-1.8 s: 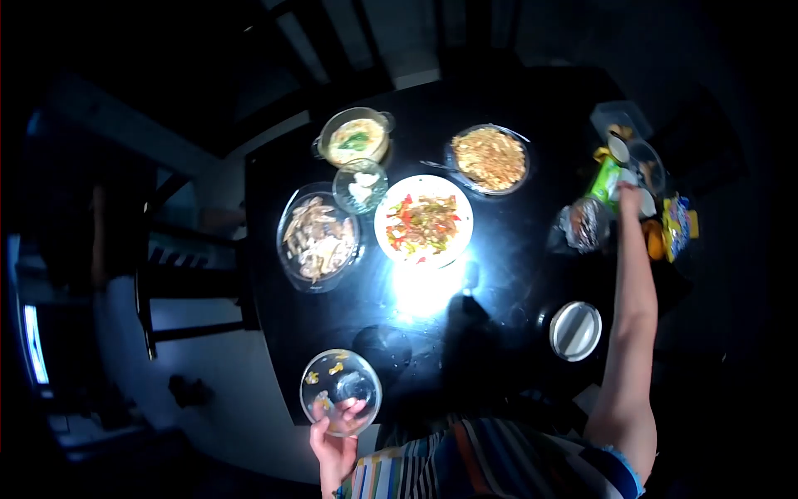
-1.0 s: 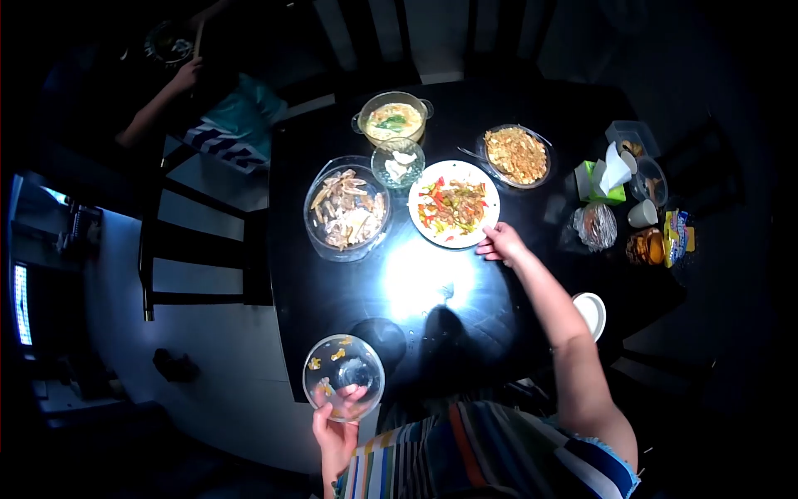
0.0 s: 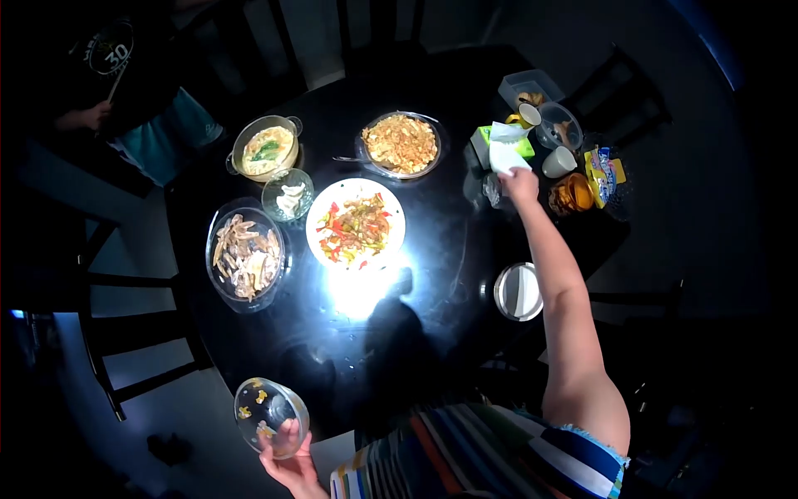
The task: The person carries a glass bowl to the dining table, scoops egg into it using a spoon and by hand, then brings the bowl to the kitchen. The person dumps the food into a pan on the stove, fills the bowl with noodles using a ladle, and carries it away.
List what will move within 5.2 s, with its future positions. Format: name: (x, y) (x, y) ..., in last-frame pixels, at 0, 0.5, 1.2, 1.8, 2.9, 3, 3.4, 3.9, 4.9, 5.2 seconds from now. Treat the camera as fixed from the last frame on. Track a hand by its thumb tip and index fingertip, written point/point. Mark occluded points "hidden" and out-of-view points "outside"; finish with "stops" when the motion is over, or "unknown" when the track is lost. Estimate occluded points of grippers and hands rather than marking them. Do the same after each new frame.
small clear glass bowl: (272, 418) (266, 433) (263, 460) (284, 420) (334, 340) (338, 334) (352, 322) (369, 316) (385, 302) (388, 294)
white paper tissue: (506, 157) (416, 306) (390, 323) (386, 372) stops
glass dish of scrambled egg: (400, 143) (400, 143) (400, 143) (400, 143) (408, 133) (409, 132) (407, 158) (434, 125) stops
metal spoon: (354, 160) (354, 160) (354, 160) (354, 160) (354, 160) (354, 160) (354, 160) (445, 213) (456, 169) (458, 145)
left hand: (261, 445)/(260, 421) (258, 461)/(256, 437) (256, 483)/(255, 460) (276, 449)/(273, 423) (326, 372)/(319, 349) (328, 366)/(319, 341) (339, 355)/(332, 330) (357, 351)/(343, 324) (373, 334)/(358, 309) (376, 326)/(360, 302)
right hand: (500, 176)/(509, 172) (408, 318)/(411, 305) (370, 347)/(370, 331) (413, 259)/(412, 252) (422, 166)/(427, 166) (423, 165)/(430, 164) (432, 167)/(429, 158) (444, 230)/(442, 215) (472, 182)/(465, 177) (474, 156)/(466, 153)

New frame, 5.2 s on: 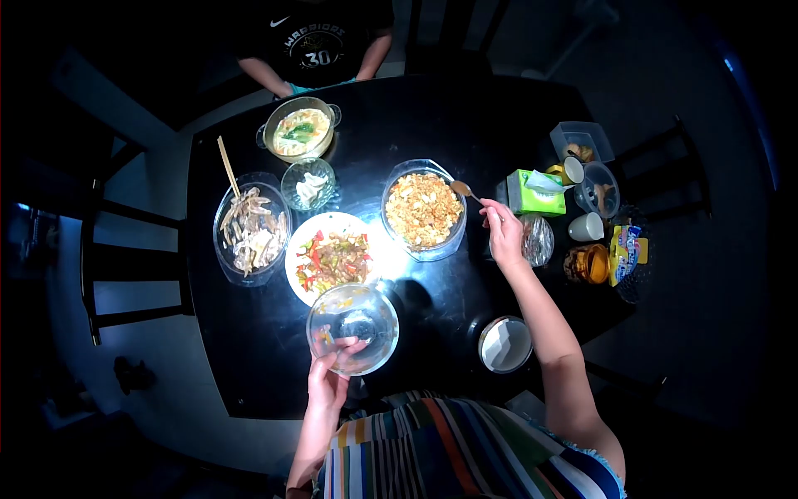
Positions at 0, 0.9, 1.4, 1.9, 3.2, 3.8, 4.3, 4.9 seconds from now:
small clear glass bowl: (353, 328) (362, 313) (371, 264) (389, 238) (354, 286) (355, 286) (371, 249) (368, 249)
metal spoon: (473, 196) (447, 221) (448, 214) (420, 246) (432, 197) (428, 191) (439, 192) (445, 189)
left hand: (330, 356)/(326, 326) (344, 339)/(336, 314) (359, 284)/(342, 269) (375, 261)/(357, 241) (342, 313)/(327, 291) (342, 313)/(327, 291) (359, 273)/(340, 256) (357, 271)/(340, 257)
right hand: (490, 208)/(483, 203) (473, 213)/(459, 215) (483, 207)/(468, 211) (454, 246)/(443, 236) (463, 194)/(449, 195) (454, 185)/(440, 188) (474, 185)/(459, 188) (474, 185)/(463, 189)

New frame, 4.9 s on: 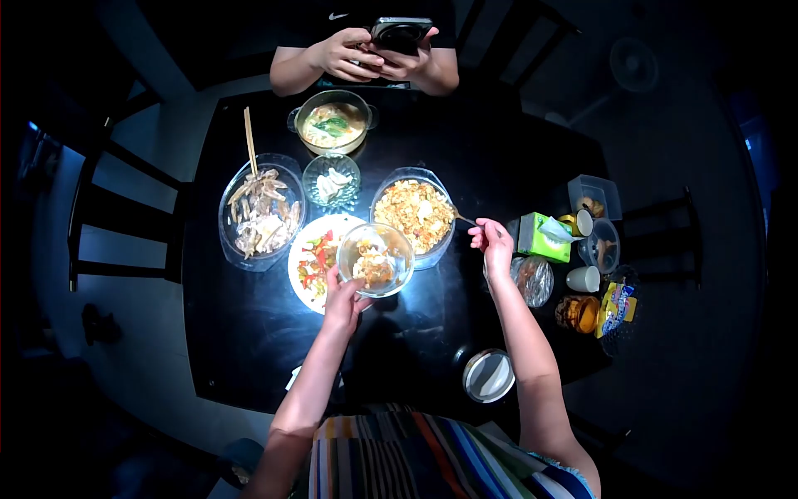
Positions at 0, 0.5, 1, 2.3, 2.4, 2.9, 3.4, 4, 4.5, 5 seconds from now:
small clear glass bowl: (375, 259) (378, 260) (394, 246) (350, 287) (351, 286) (352, 305) (329, 375) (310, 407) (306, 419) (312, 433)
metal spoon: (461, 217) (455, 228) (424, 259) (457, 212) (453, 215) (455, 236) stops
left hand: (360, 279)/(345, 261) (362, 281)/(348, 263) (376, 266)/(363, 246) (333, 310)/(324, 284) (334, 310)/(323, 283) (341, 339)/(307, 301) (328, 411)/(289, 364) (308, 437)/(272, 388) (297, 447)/(278, 396) (305, 460)/(274, 411)
right hand: (490, 219)/(478, 220) (485, 228)/(472, 228) (452, 265)/(443, 258) (474, 215)/(465, 216) (473, 217)/(464, 216) (404, 315)/(407, 308) (315, 394)/(324, 389) (300, 425)/(294, 418) outside outside

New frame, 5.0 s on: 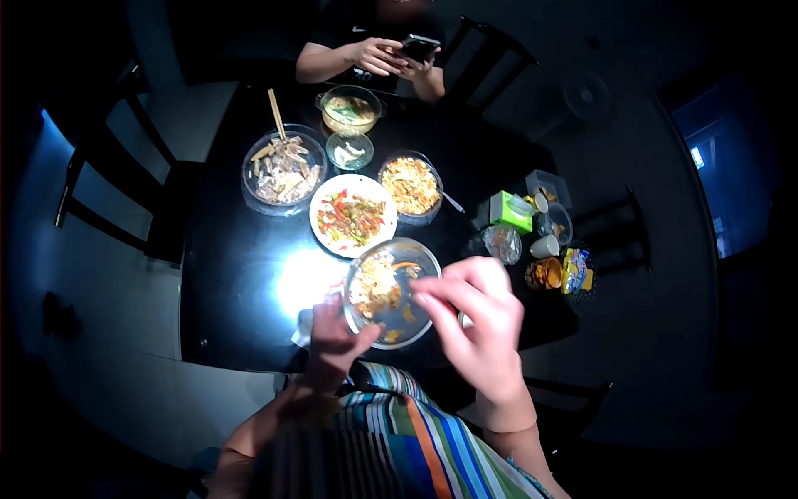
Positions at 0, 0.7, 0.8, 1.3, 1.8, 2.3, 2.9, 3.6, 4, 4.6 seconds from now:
small clear glass bowl: (393, 292) (396, 293) (397, 290) (392, 288) (394, 290) (394, 292) (393, 298) (390, 309) stops
right hand: (424, 308)/(433, 307) (388, 282)/(399, 278) (392, 281)/(403, 275) (422, 278)/(424, 273) (413, 297)/(405, 282) (406, 304)/(402, 295) (393, 347)/(391, 337) (396, 360)/(393, 346) (524, 481)/(506, 480) (405, 298)/(401, 288)

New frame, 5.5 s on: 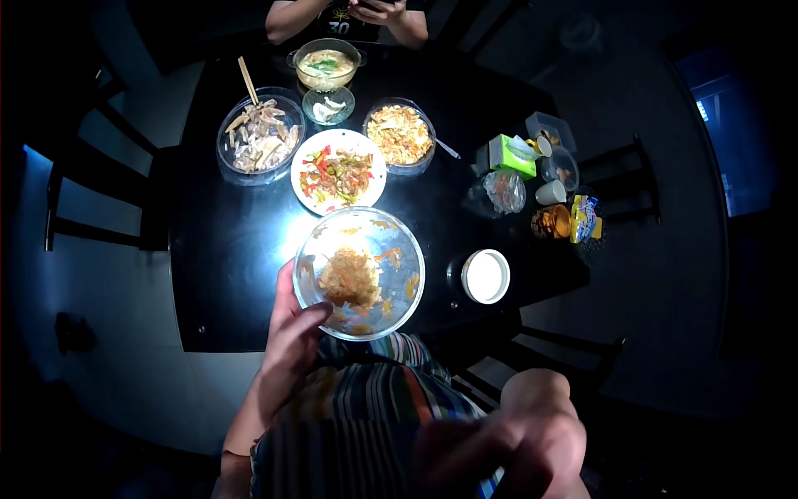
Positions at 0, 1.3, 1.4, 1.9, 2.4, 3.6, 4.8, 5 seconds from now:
small clear glass bowl: (359, 273) (376, 274) (378, 273) (376, 272) (380, 274) (383, 272) (379, 263) (376, 261)
left hand: (325, 311)/(308, 253) (351, 306)/(326, 248) (350, 307)/(326, 249) (346, 302)/(325, 254) (358, 307)/(326, 249) (356, 302)/(331, 250) (364, 295)/(332, 241) (364, 295)/(331, 243)
right hand: outside/(459, 498) (380, 308)/(382, 298) (375, 306)/(379, 297) (386, 282)/(385, 275) (400, 302)/(376, 282) (400, 280)/(395, 266) (410, 252)/(401, 234) (400, 250)/(386, 230)

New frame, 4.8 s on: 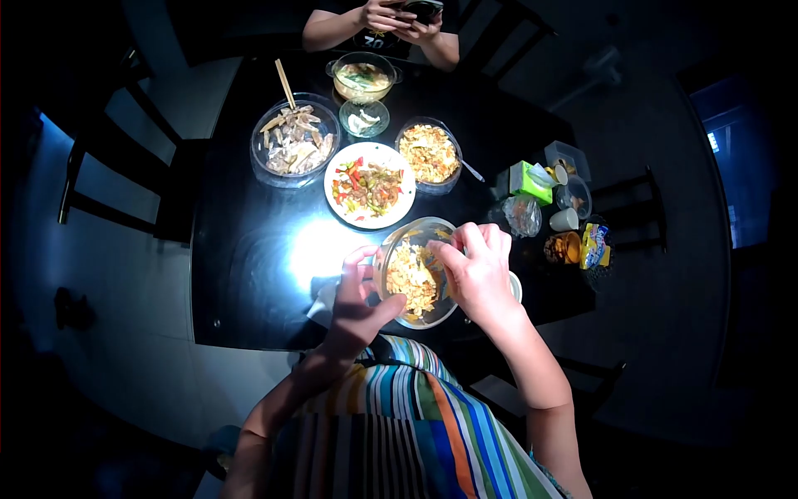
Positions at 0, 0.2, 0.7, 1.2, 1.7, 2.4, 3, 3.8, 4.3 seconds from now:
small clear glass bowl: (420, 272) (418, 270) (419, 269) (420, 270) (420, 270) (418, 276) (423, 287) (413, 306) (416, 286)
left hand: (405, 301)/(377, 249) (404, 301)/(375, 250) (405, 298)/(379, 253) (409, 299)/(381, 254) (405, 301)/(379, 254) (409, 306)/(381, 259) (400, 312)/(379, 265) (381, 320)/(377, 278) (391, 317)/(383, 269)
right hand: (448, 265)/(442, 248) (438, 263)/(427, 243) (446, 264)/(445, 253) (441, 264)/(440, 253) (457, 260)/(460, 254) (435, 279)/(432, 270) (465, 318)/(466, 305) (439, 329)/(433, 318) (446, 291)/(453, 283)

